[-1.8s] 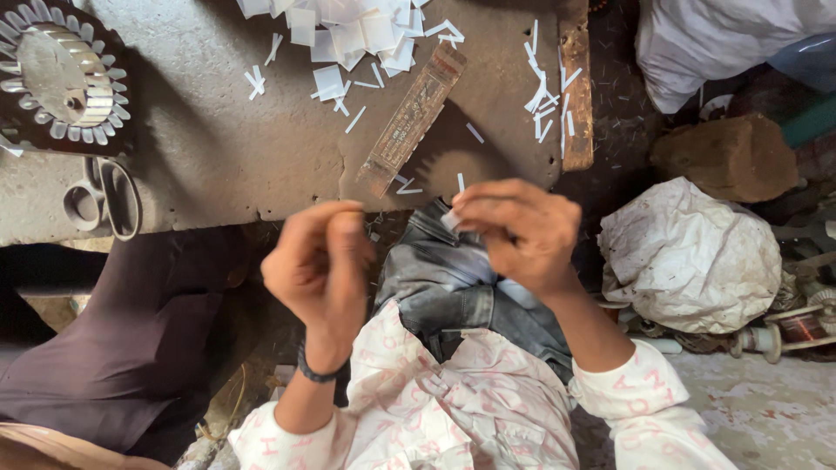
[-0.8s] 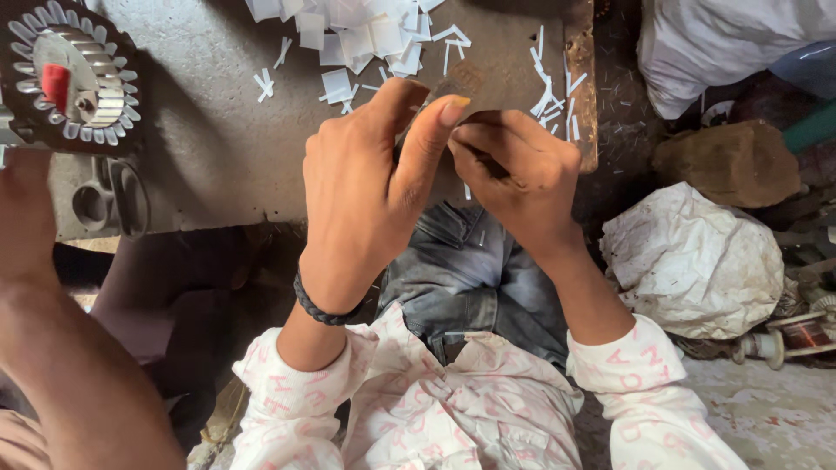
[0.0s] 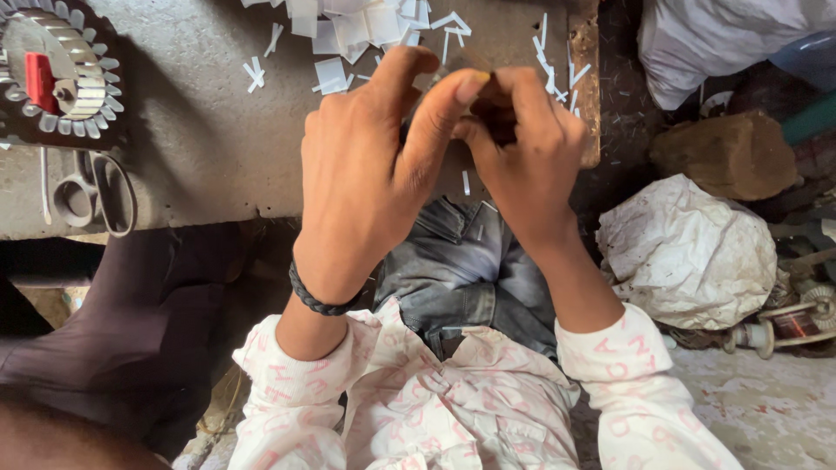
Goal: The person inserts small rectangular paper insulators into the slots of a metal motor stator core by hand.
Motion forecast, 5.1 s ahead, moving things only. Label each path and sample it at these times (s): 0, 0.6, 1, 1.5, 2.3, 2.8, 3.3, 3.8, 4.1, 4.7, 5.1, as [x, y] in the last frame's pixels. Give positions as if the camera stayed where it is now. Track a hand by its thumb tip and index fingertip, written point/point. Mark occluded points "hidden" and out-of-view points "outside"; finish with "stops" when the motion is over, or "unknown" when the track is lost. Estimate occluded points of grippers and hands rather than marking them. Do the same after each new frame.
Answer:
rusty metal stator core: [441, 89] [464, 58] [454, 84] stops
small white paper insulator: [330, 76] [330, 76] [330, 76] [332, 199] [467, 224] [455, 234] [469, 124] [465, 111] [473, 120] hidden hidden
small white paper insulator: hidden hidden hidden hidden hidden hidden hidden hidden hidden [299, 119] [315, 189]
left hand: [470, 82]/[439, 76] [416, 49]/[403, 22] [326, 106]/[310, 70] [330, 214]/[327, 207] [459, 232]/[452, 223] [441, 234]/[445, 236] [383, 166]/[388, 171] [319, 93]/[317, 68] [325, 88]/[312, 50] [313, 148]/[294, 148] [316, 208]/[304, 205]
right hand: [450, 111]/[488, 93] [494, 92]/[520, 79] [497, 92]/[513, 87] [497, 104]/[510, 98] [476, 214]/[487, 207] [470, 233]/[463, 220] [478, 127]/[485, 121] [468, 110]/[477, 108] [466, 131]/[474, 107] [450, 98]/[505, 69] [472, 104]/[511, 94]

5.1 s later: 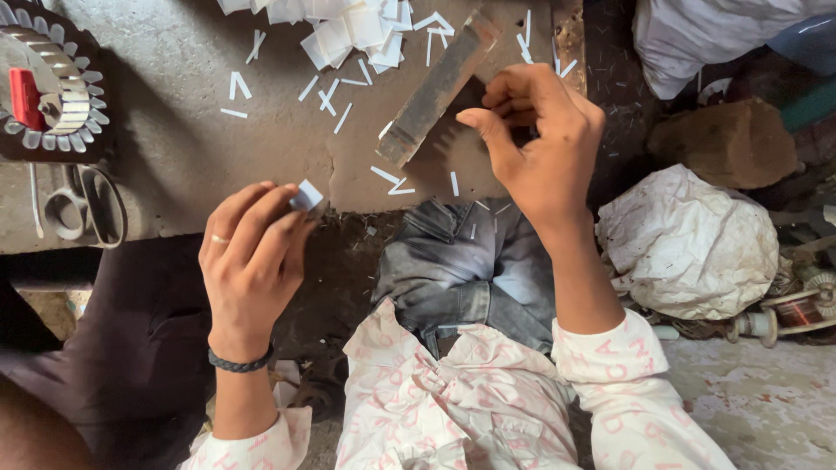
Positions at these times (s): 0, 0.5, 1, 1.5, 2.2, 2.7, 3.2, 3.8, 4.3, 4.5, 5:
rusty metal stator core: [438, 89] [438, 89] [438, 89] [438, 89] [458, 49] [455, 39] [455, 49] [436, 86] stops
small white paper insulator: [307, 196] [422, 243] [446, 248] [444, 196] [464, 88] [464, 86] hidden hidden hidden hidden hidden
left hand: [308, 215]/[296, 212] [412, 255]/[402, 247] [430, 250]/[432, 245] [402, 204]/[402, 193] [440, 110]/[420, 78] [436, 84]/[415, 63] [435, 112]/[417, 78] [321, 71]/[304, 45] [324, 51]/[333, 29] [301, 30]/[311, 13] [411, 222]/[401, 201]
right hand: [461, 108]/[499, 97] [424, 239]/[434, 217] [458, 234]/[452, 229] [462, 186]/[459, 178] [475, 89]/[482, 80] [466, 95]/[480, 77] [463, 73]/[498, 54] [478, 71]/[493, 66] [479, 71]/[493, 68] [480, 69]/[494, 66] [442, 206]/[450, 172]

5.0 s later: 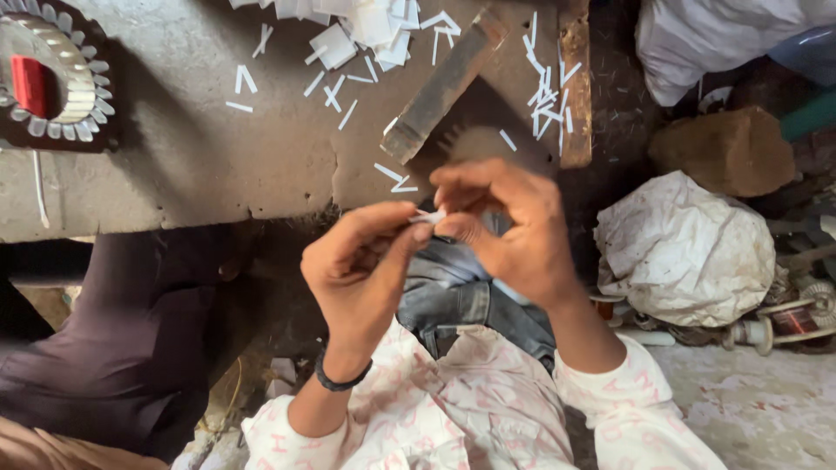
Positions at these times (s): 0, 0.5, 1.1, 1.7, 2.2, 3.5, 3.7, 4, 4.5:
rusty metal stator core: [443, 86] [443, 86] [443, 86] [470, 41] [476, 20] [438, 95] stops
small white paper insulator: [427, 217] [454, 242] [458, 208] [473, 83] [481, 81] hidden hidden hidden hidden
small white paper insulator: [333, 47] [333, 47] [333, 47] [333, 47] [333, 47] [333, 47] [327, 49] [320, 56] [354, 185]
left hand: [415, 227]/[405, 206] [443, 249]/[444, 238] [404, 217]/[404, 208] [445, 96]/[429, 76] [467, 57]/[436, 72] [316, 69]/[309, 46] [321, 67]/[310, 25] [316, 61]/[298, 41] [346, 195]/[340, 187]
right hand: [446, 212]/[455, 177] [473, 231]/[468, 230] [470, 202]/[473, 195] [486, 86]/[493, 80] [481, 91]/[492, 70] [493, 87]/[506, 82] [492, 85]/[508, 85] [492, 85]/[507, 86] [476, 159]/[486, 138]

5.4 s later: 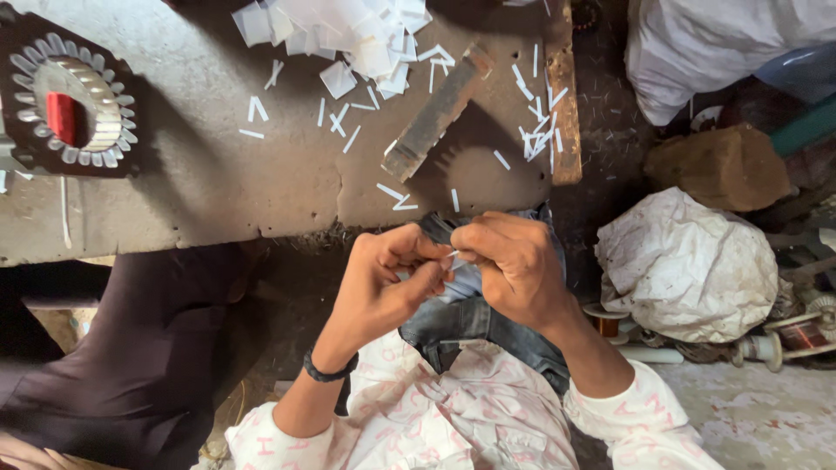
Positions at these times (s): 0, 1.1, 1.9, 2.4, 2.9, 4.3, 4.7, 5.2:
rusty metal stator core: [438, 114] hidden [427, 111] [431, 103] [432, 95] [447, 100] stops
small white paper insulator: [455, 257] [464, 166] [445, 145] [436, 147] hidden hidden hidden hidden
small white paper insulator: hidden hidden hidden hidden hidden [330, 87] [346, 88] [314, 110]
left hand: [440, 262]/[443, 265] [517, 49]/[505, 36] [450, 111]/[452, 55] [437, 115]/[422, 38] [439, 95]/[416, 35] [338, 104]/[320, 87] [346, 103]/[338, 93] [308, 124]/[304, 117]
right hand: [480, 248]/[464, 244] [467, 169]/[473, 156] [438, 159]/[444, 135] [439, 156]/[459, 136] [447, 129]/[473, 113] [473, 108]/[482, 112] [471, 109]/[481, 111] [487, 112]/[494, 107]

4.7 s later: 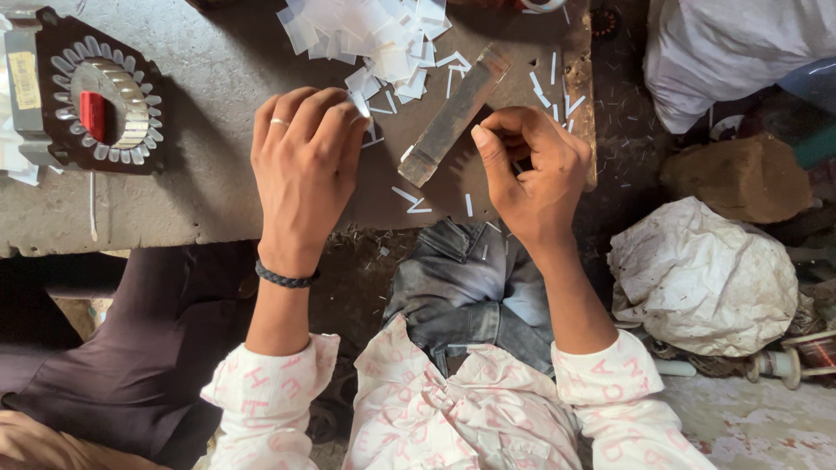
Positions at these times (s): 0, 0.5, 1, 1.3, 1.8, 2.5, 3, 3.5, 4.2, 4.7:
rusty metal stator core: [453, 115] [453, 115] [453, 115] [453, 115] [453, 115] [463, 99] [488, 69] [494, 60] [490, 71] [427, 122]
small white paper insulator: [358, 102] [326, 124] [478, 239] [477, 245] [458, 265] [484, 154] [487, 135] [489, 116] hidden hidden
left hand: [358, 117]/[350, 107] [320, 137]/[316, 131] [464, 248]/[463, 237] [469, 254]/[467, 244] [450, 264]/[452, 267] [435, 128]/[429, 137] [477, 75]/[460, 71] [487, 60]/[473, 62] [468, 70]/[461, 65] [365, 118]/[399, 145]
right hand: [479, 124]/[489, 126] [495, 128]/[502, 123] [480, 234]/[494, 211] [493, 234]/[496, 232] [477, 263]/[463, 250] [498, 154]/[504, 148] [497, 114]/[497, 104] [489, 125]/[504, 103] [497, 92]/[523, 91] [493, 116]/[512, 108]

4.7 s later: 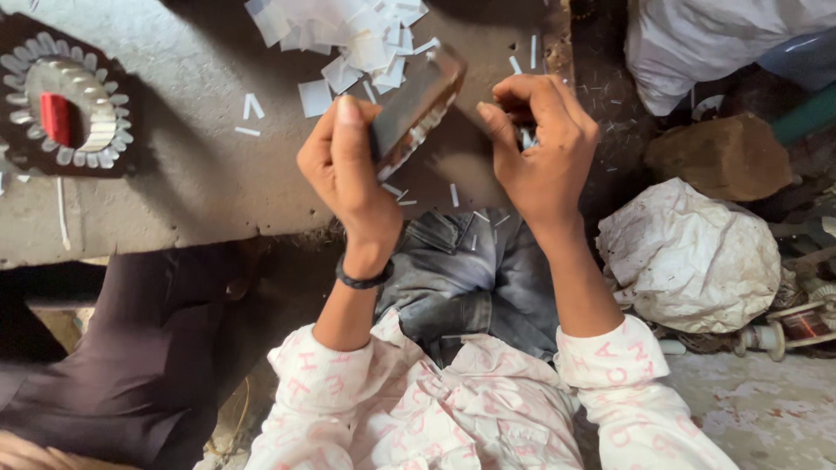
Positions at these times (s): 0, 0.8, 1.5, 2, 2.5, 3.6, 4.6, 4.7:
rusty metal stator core: [418, 111] [423, 115] [423, 115] [423, 115] [423, 115] [438, 88] [436, 89] [433, 93]
small white paper insulator: [315, 98] [308, 150] [429, 227] [464, 254] [459, 256] [449, 119] stops
left hand: [354, 108]/[389, 136] [318, 194]/[302, 156] [422, 241]/[421, 225] [448, 258]/[453, 255] [443, 253]/[449, 253] [407, 149]/[406, 90] [407, 148]/[409, 90] [402, 157]/[400, 88]
right hand: [484, 103]/[503, 95] [490, 103]/[509, 95] [447, 233]/[451, 196] [482, 239]/[471, 237] [466, 263]/[459, 242] [459, 117]/[462, 109] [462, 123]/[469, 107] [456, 119]/[476, 99]

